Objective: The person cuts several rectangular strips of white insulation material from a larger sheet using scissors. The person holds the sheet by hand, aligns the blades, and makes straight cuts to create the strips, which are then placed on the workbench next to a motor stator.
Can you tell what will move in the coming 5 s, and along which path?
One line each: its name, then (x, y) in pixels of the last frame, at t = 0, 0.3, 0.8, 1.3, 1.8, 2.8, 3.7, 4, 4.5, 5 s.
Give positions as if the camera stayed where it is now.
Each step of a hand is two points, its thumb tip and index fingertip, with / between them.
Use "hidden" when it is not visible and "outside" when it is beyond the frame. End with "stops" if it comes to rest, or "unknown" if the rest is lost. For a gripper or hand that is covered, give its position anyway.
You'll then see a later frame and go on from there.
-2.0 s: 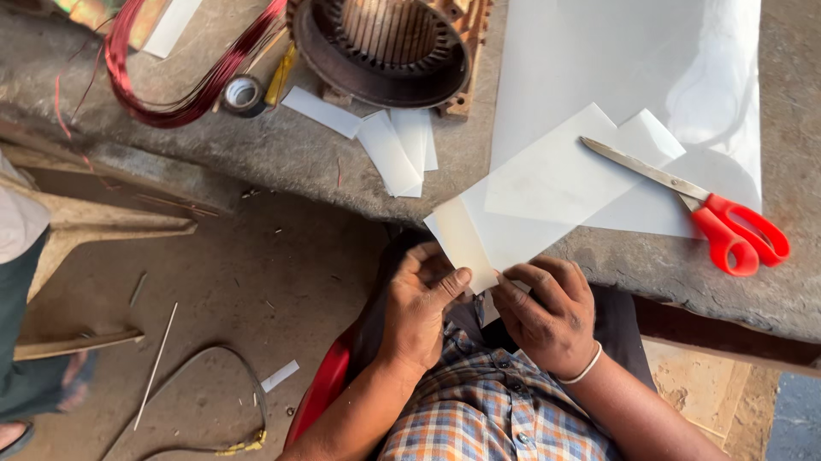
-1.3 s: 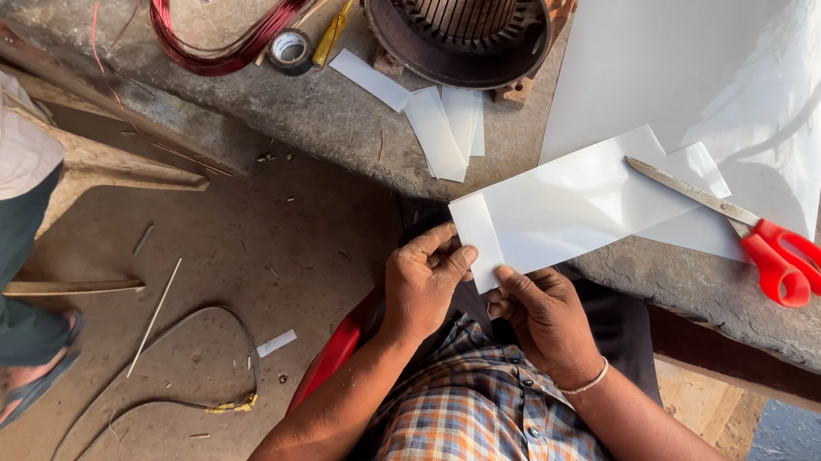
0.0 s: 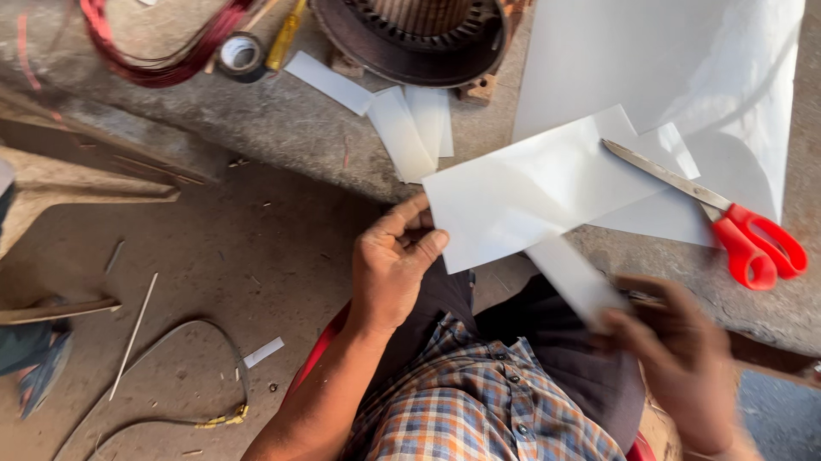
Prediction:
red-handled scissors: (723, 210) (723, 210) (716, 209) (610, 298) (519, 374) (482, 344) (466, 323) (462, 322) (450, 310) (442, 292)
long white insulation sheets: (541, 190) (522, 195) (527, 188) (550, 182) (565, 153) (550, 185) (547, 192) stops
small white insulation strip: (577, 279) (669, 270) (666, 245) stops
left hand: (444, 235)/(434, 195) (436, 228)/(429, 197) (448, 236)/(423, 183) (442, 239)/(431, 207) (439, 242)/(426, 189) (439, 250)/(428, 198) (443, 259)/(427, 201) stops
right hand: (616, 316)/(610, 293) (705, 310)/(699, 295) (751, 273)/(765, 240) unknown

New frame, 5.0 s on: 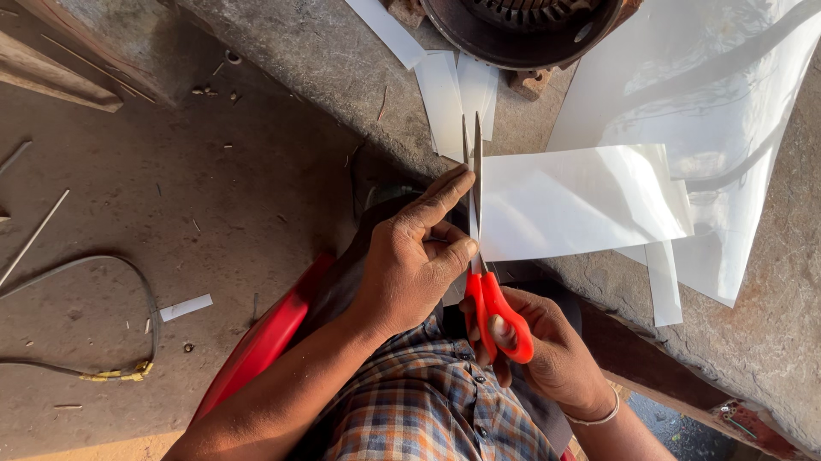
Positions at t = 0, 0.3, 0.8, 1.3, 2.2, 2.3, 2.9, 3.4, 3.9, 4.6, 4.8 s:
red-handled scissors: (480, 271) (479, 265) (652, 274) (766, 299) (776, 278) (776, 278) (776, 278) (767, 288) (800, 327) (562, 390) (543, 353)
long white insulation sheets: (580, 202) (579, 204) (580, 229) (569, 193) (586, 206) (586, 204) (588, 213) (587, 211) (584, 206) (593, 209) (594, 215)
small white insulation strip: (663, 279) (663, 279) (663, 279) (663, 279) (495, 229) (491, 230) (487, 232) (484, 229) (483, 223) (490, 226) (493, 231)
thin white insulation sliver: (472, 218) (472, 217) (423, 205) hidden hidden hidden hidden hidden hidden hidden hidden
left hand: (470, 242)/(468, 175) (467, 244)/(467, 179) (441, 245)/(421, 188) (484, 240)/(488, 241) (486, 239)/(488, 235) (484, 236)/(486, 233) (476, 231)/(482, 231) (473, 225)/(478, 224) (473, 221)/(478, 219) (480, 222)/(485, 220) (483, 226)/(487, 223)
right hand: (493, 315)/(464, 307) (490, 308)/(464, 301) (635, 348)/(611, 315) (757, 331)/(782, 314) (519, 277)/(502, 227) (518, 280)/(500, 233) (736, 312)/(765, 302) (733, 328)/(771, 314) (742, 371)/(771, 368) (575, 442)/(557, 409) (534, 411)/(523, 382)

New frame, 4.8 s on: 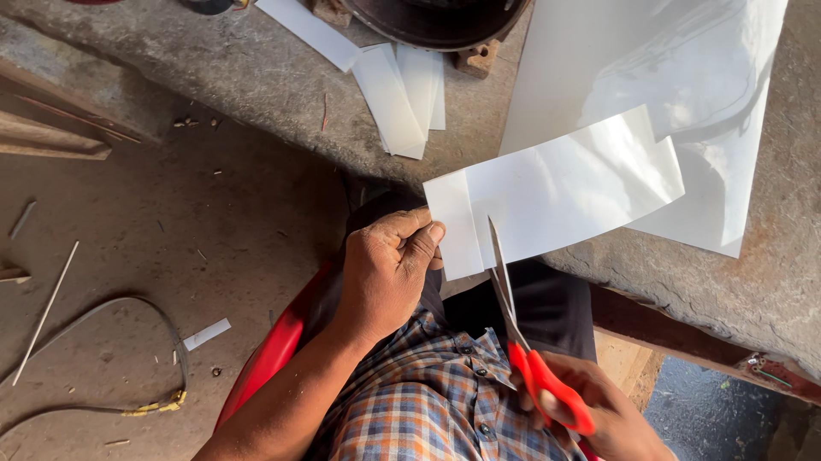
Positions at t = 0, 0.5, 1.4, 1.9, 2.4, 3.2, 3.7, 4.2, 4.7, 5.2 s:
red-handled scissors: (518, 343) (507, 334) (502, 331) (502, 328) (496, 316) (489, 292) (494, 282) (499, 266) (685, 225) (699, 209)
long white insulation sheets: (554, 192) (555, 191) (553, 189) (556, 195) (556, 199) (564, 202) (572, 207) (598, 215) stops
small white insulation strip: (454, 225) (455, 225) (454, 224) (459, 230) (461, 233) (463, 238) (468, 240) (472, 240) (434, 249) (560, 280)
left hand: (441, 223)/(449, 217) (442, 226)/(449, 224) (441, 224)/(446, 215) (446, 228)/(453, 220) (447, 231)/(451, 223) (448, 235)/(457, 230) (455, 236)/(465, 232) (459, 235)/(467, 229) (421, 242)/(422, 238) (545, 268)/(542, 253)
right hand: (537, 394)/(528, 364) (514, 380)/(507, 358) (508, 378)/(503, 367) (509, 368)/(502, 364) (507, 359)/(492, 353) (502, 337)/(488, 334) (502, 325)/(487, 321) (504, 307)/(490, 303) (714, 273)/(717, 250) (580, 285)/(591, 250)

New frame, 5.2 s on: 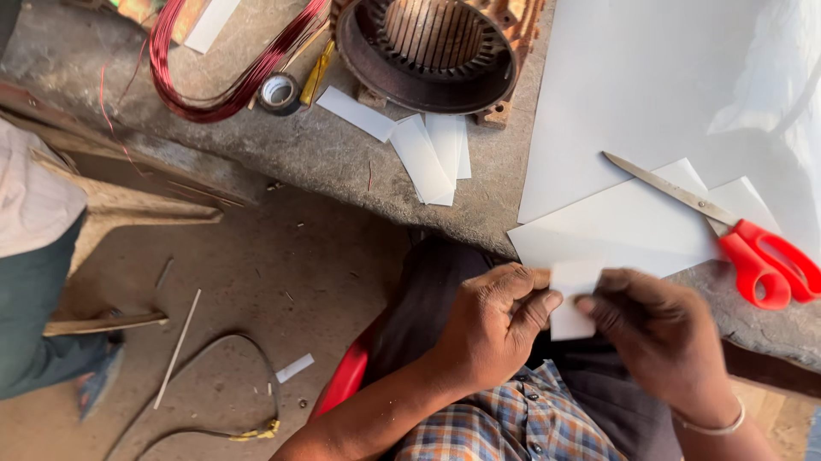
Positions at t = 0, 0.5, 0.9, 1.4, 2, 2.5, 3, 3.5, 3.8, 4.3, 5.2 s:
long white insulation sheets: (629, 228) (629, 228) (629, 228) (629, 228) (629, 228) (629, 228) (617, 232) (609, 234) (592, 251) (590, 251) (583, 252)
small white insulation strip: (573, 300) (721, 230) (722, 235) (692, 218) (615, 258) (595, 277) (548, 267) (536, 271) (512, 280) (508, 280) (505, 280)
small white insulation strip: (544, 284) (429, 161) (422, 161) (433, 154) (453, 187) (432, 166) stops
left hand: (548, 289)/(546, 275) (460, 223)/(436, 184) (468, 232)/(452, 181) (498, 239)/(485, 193) (452, 219)/(440, 194) (479, 229)/(464, 229) (522, 290)/(532, 289) (530, 283)/(534, 285) (504, 294)/(507, 293) (493, 277)/(498, 280) (499, 282)/(498, 288)
right hand: (604, 305)/(612, 270) (708, 244)/(718, 243) (714, 253)/(726, 247) (694, 242)/(720, 221) (623, 279)/(656, 232) (605, 295)/(637, 246) (551, 286)/(554, 255) (560, 298)/(560, 271) (555, 319)/(538, 318) (539, 313)/(528, 321) (566, 344)/(552, 350)

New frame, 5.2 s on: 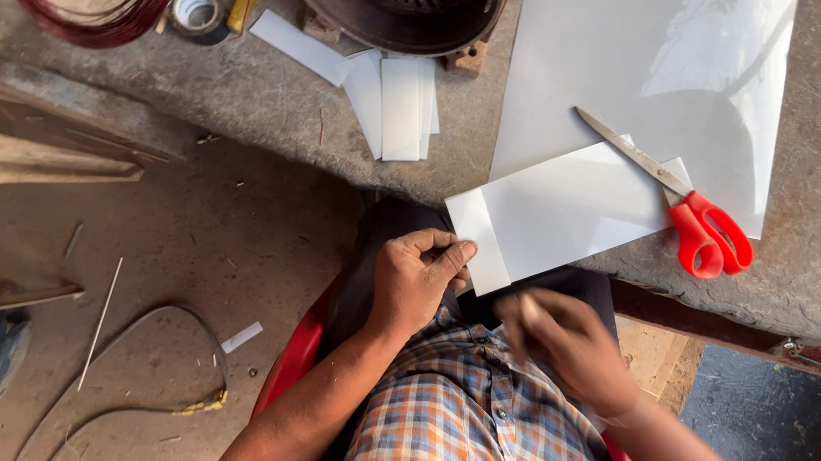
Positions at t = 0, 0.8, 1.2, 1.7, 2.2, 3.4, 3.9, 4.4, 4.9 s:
red-handled scissors: (684, 199) (699, 205) (581, 428) (530, 356) (530, 354) (524, 330) (522, 322) (522, 309) (518, 290)
long white insulation sheets: (564, 213) (564, 213) (569, 210) (570, 208) (572, 207) (577, 221) (583, 225) (585, 223) (585, 213)
right hand: (537, 308)/(521, 313) (721, 262)/(731, 238) (602, 426)/(591, 411) (540, 405)/(525, 387) (534, 402)/(522, 387) (526, 372)/(514, 366) (527, 361)/(513, 356) (525, 346)/(507, 344) (519, 321)/(500, 321)

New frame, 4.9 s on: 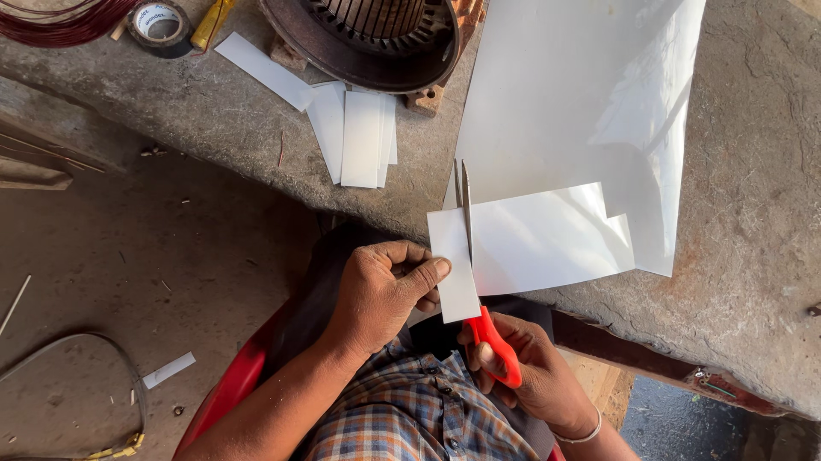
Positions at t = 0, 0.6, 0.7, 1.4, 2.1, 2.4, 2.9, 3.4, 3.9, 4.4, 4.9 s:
red-handled scissors: (480, 310) (687, 266) (706, 259) (697, 246) (697, 246) (697, 246) (697, 246) (701, 249) (568, 403) (497, 381) (481, 369)
long white insulation sheets: (541, 241) (548, 242) (548, 242) (548, 242) (516, 254) (516, 247) (510, 245) (494, 235) (498, 231) stops
small white insulation strip: (454, 265) (345, 178) (346, 158) (325, 144) (443, 269) (446, 270) (441, 265) (420, 254) (424, 248) (430, 251) (434, 251)
small white insulation strip: hidden (365, 167) (365, 159) (361, 132) stops
left hand: (444, 264)/(442, 272) (352, 186)/(356, 178) (341, 162)/(343, 142) (322, 151)/(281, 98) (438, 270)/(414, 231) (440, 272)/(430, 242) (433, 266)/(432, 243) (415, 255)/(413, 230) (418, 250)/(415, 226) (425, 254)/(423, 230) (430, 256)/(428, 231)
right hand: (481, 341)/(462, 341) (662, 318)/(670, 289) (687, 299)/(727, 287) (513, 343)/(489, 332) (459, 330)/(452, 311) (468, 309)/(457, 313) (522, 323)/(512, 322) (713, 301)/(724, 277) (614, 442)/(607, 419) (513, 424)/(509, 397) (486, 417)/(477, 395)

